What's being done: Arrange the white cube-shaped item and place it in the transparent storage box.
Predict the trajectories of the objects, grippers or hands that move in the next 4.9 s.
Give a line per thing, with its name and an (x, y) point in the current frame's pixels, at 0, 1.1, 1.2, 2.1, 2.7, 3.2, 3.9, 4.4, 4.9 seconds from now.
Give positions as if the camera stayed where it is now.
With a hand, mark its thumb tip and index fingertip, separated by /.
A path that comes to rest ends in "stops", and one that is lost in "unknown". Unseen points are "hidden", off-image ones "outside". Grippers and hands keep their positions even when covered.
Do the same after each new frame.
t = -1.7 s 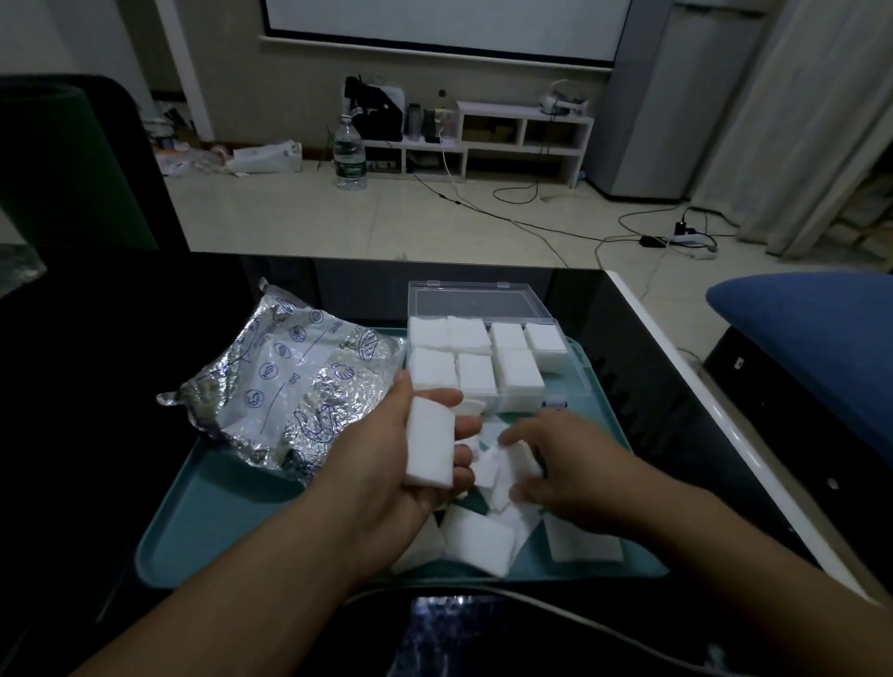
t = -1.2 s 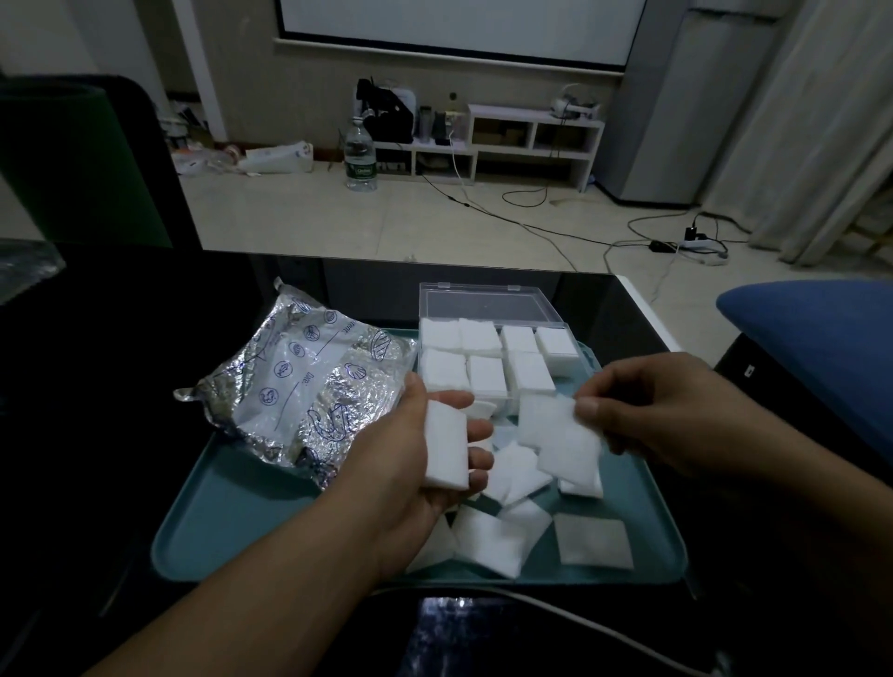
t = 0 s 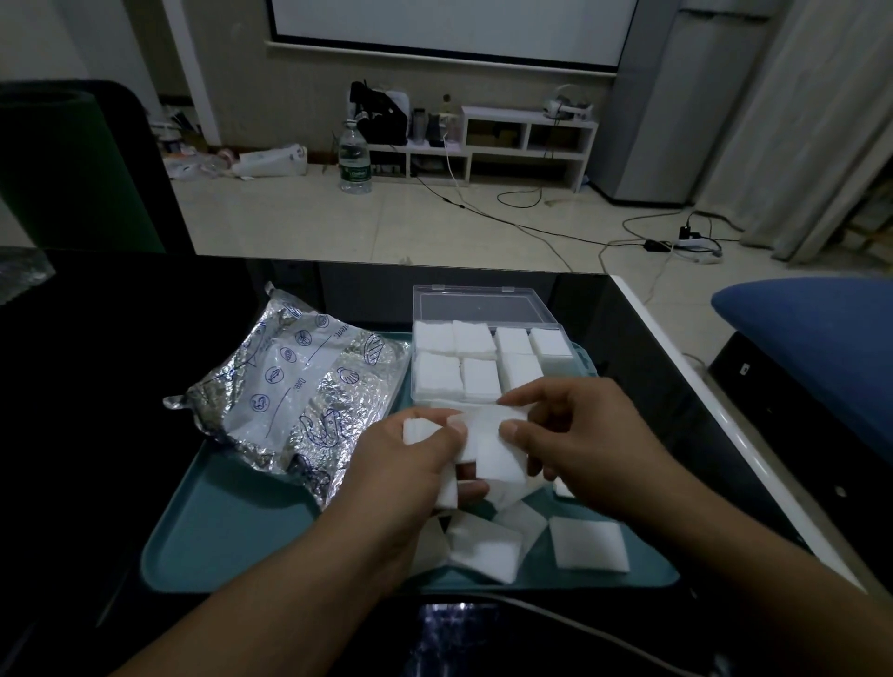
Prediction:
stack of white pads: (434, 463) (436, 466) (445, 469) (465, 458) (458, 478) (458, 475) (439, 449) (438, 447) (459, 460)
white square pad: (481, 433) (491, 419) (495, 421) hidden hidden hidden hidden hidden hidden
white square pad: (502, 454) (536, 494) (536, 494) (536, 494) (536, 494) (536, 494) (536, 494) (546, 482) (470, 452)
left hand: (464, 424)/(467, 424) (475, 430)/(472, 423) (464, 397)/(475, 421) (464, 371)/(506, 412) (499, 435)/(512, 445) (505, 432)/(516, 429) (417, 364)/(470, 394) (426, 365)/(472, 393) (441, 380)/(500, 404)
right hand: (504, 425)/(499, 406) (519, 393)/(512, 378) (518, 402)/(510, 386) (443, 513)/(448, 354) (448, 522)/(441, 366) (431, 520)/(436, 368) (537, 441)/(531, 413) (536, 451)/(524, 415) (476, 431)/(479, 421)

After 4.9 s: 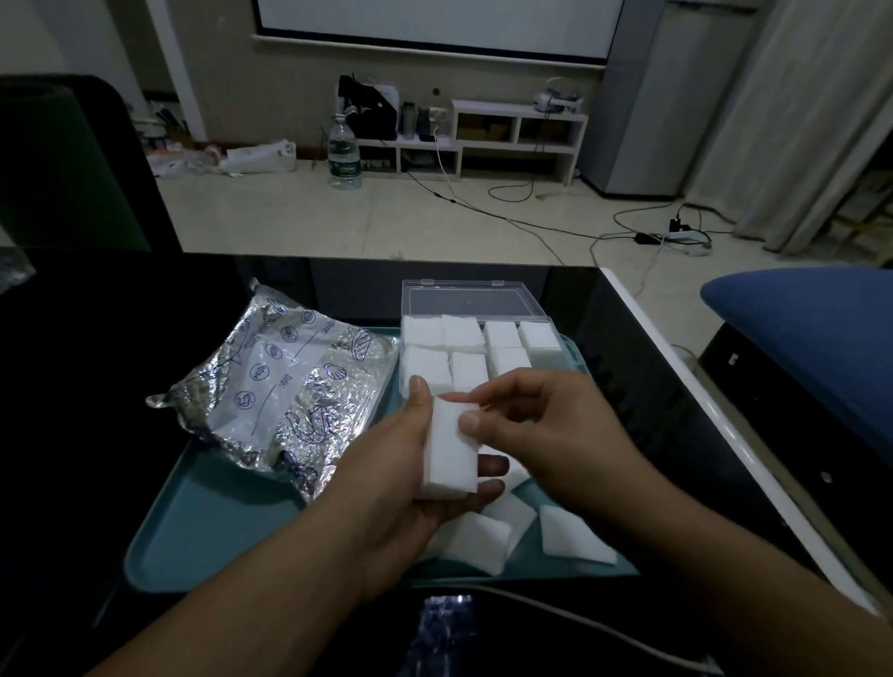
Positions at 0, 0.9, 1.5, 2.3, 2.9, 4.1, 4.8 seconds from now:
stack of white pads: (446, 454) (444, 441) (417, 434) (414, 433) (419, 436) (455, 441) (459, 447)
white square pad: hidden hidden hidden (549, 459) (568, 432) hidden hidden
left hand: (427, 374)/(487, 396) (430, 374)/(471, 375) (400, 370)/(446, 386) (397, 366)/(442, 384) (404, 372)/(447, 389) (447, 381)/(488, 380) (488, 401)/(498, 384)
right hand: (462, 424)/(466, 414) (467, 440)/(474, 335) (501, 439)/(499, 412) (545, 463)/(517, 432) (560, 407)/(557, 394) (447, 491)/(452, 341) (444, 499)/(444, 339)

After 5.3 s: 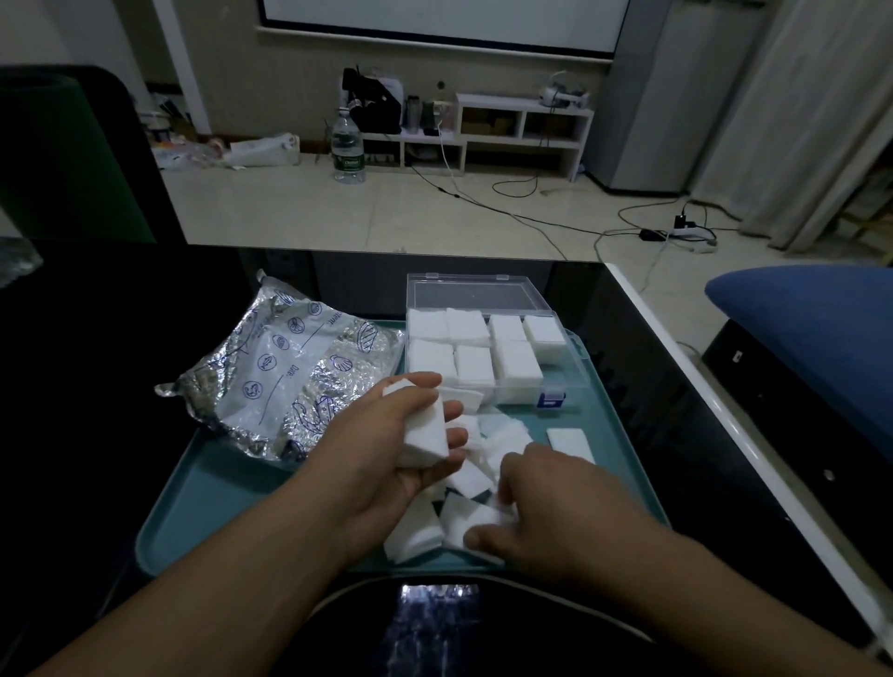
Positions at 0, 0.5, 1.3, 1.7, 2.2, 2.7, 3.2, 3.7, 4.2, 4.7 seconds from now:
stack of white pads: (421, 426) (418, 426) (418, 430) (419, 431) (420, 429) (458, 438) (457, 436) (464, 441) (460, 451) (440, 440)
white square pad: (472, 528) (467, 530) (527, 497) (531, 503) (540, 429) (473, 426) hidden hidden hidden hidden
left hand: (437, 392)/(449, 376) (432, 391)/(444, 377) (420, 368)/(450, 379) (425, 370)/(452, 379) (421, 368)/(451, 379) (453, 381)/(497, 383) (456, 375)/(481, 362) (481, 377)/(505, 385) (494, 452)/(516, 425) (475, 402)/(477, 393)
right hand: (459, 527)/(494, 490) (457, 538)/(478, 498) (505, 495)/(512, 458) (529, 471)/(540, 479) (545, 416)/(525, 397) (487, 405)/(472, 394) (458, 472)/(458, 347) (459, 481)/(455, 345) (432, 489)/(433, 344) (570, 437)/(552, 415)

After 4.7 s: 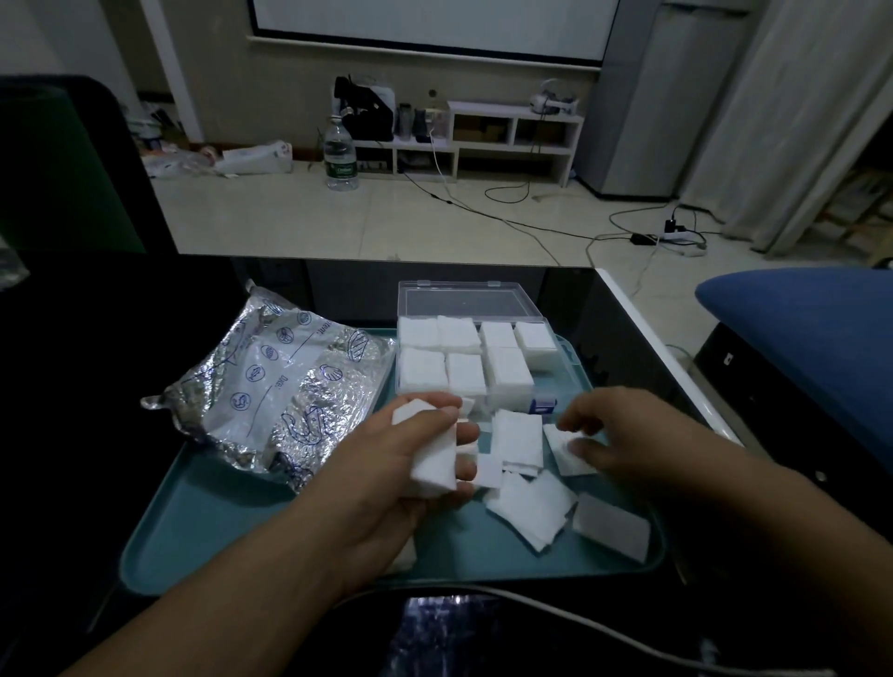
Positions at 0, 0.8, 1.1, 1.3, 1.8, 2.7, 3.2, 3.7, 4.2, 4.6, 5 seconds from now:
stack of white pads: (430, 449) (436, 449) (449, 461) (450, 449) (448, 443) (448, 446) (448, 445) (448, 450) (468, 444) (463, 413) (477, 403)
white square pad: (569, 449) (571, 416) (478, 433) (461, 436) hidden hidden hidden hidden hidden hidden hidden
left hand: (464, 411)/(466, 402) (427, 378)/(474, 398) (451, 388)/(493, 397) (445, 382)/(486, 388) (441, 382)/(474, 377) (452, 390)/(482, 379) (487, 460)/(490, 391) (490, 466)/(496, 407) (494, 447)/(498, 444) (479, 417)/(466, 358) (492, 438)/(418, 334)
right hand: (562, 444)/(543, 422) (554, 403)/(550, 389) (477, 416)/(469, 406) (460, 418)/(450, 395) (440, 495)/(446, 356) (438, 492)/(441, 367) (431, 506)/(437, 348) (424, 510)/(418, 356) (437, 498)/(440, 341) (474, 414)/(445, 417) (487, 406)/(448, 394)

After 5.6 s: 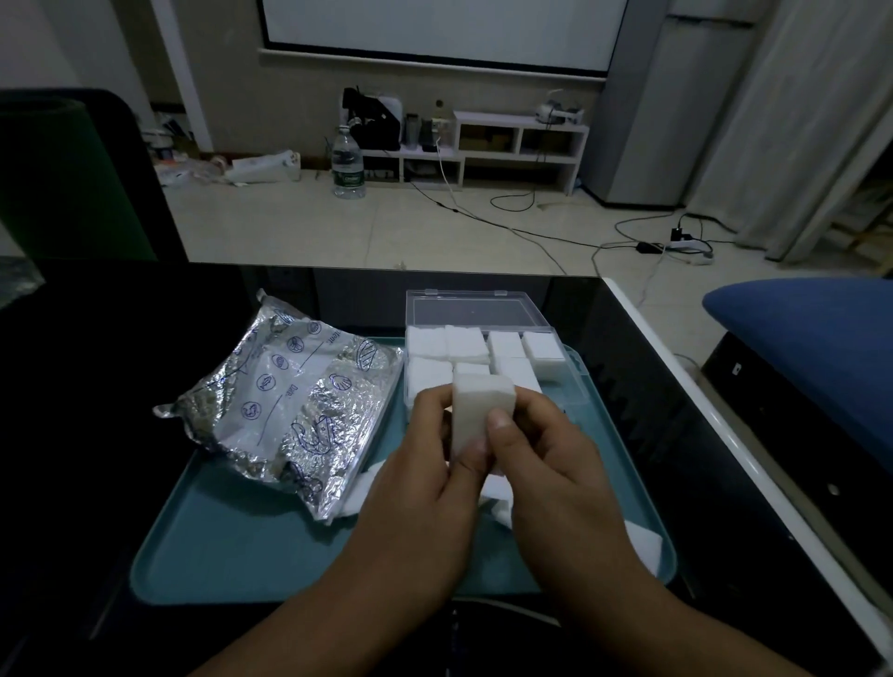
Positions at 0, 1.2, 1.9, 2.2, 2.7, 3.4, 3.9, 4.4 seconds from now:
stack of white pads: (481, 412) (425, 439) (466, 458) (463, 456) (468, 451) stops
white square pad: hidden (529, 521) (484, 451) (480, 454) hidden hidden hidden hidden
left hand: (500, 429)/(500, 396) (438, 440)/(445, 389) (464, 398)/(501, 397) (469, 402)/(504, 393) (477, 405)/(503, 398) (485, 413)/(500, 389) (503, 417)/(505, 391) (505, 427)/(516, 398)
right hand: (491, 416)/(466, 392) (509, 506)/(506, 464) (490, 424)/(472, 400) (492, 423)/(471, 397) (472, 500)/(466, 358) (473, 502)/(471, 350) (450, 505)/(462, 351) (455, 503)/(465, 348)

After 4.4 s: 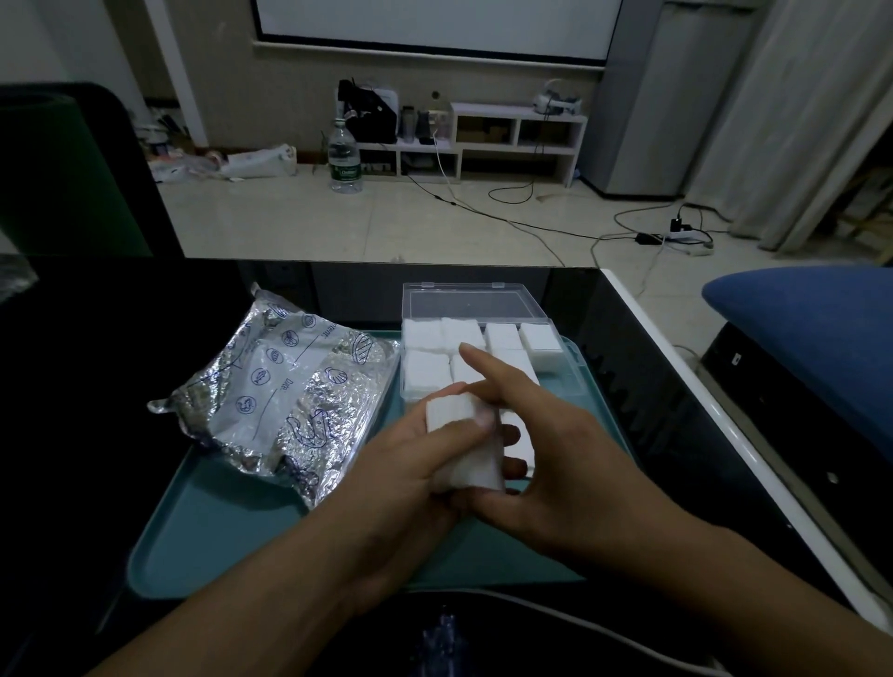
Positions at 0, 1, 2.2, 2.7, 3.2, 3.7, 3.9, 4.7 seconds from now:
stack of white pads: (466, 442) (467, 437) (488, 410) (522, 391) (554, 365) (554, 378) (552, 376) (542, 374)
left hand: (499, 418)/(511, 389) (497, 448)/(485, 414) (507, 427)/(471, 354) (514, 410)/(500, 375) (533, 382)/(536, 360) (515, 381)/(516, 372) (514, 385)/(515, 366) (502, 371)/(510, 337)
right hand: (450, 494)/(458, 339) (453, 493)/(473, 334) (484, 416)/(459, 406) (527, 376)/(517, 354) (547, 344)/(546, 336) (546, 366)/(553, 345) (548, 357)/(561, 336) (548, 361)/(532, 375)

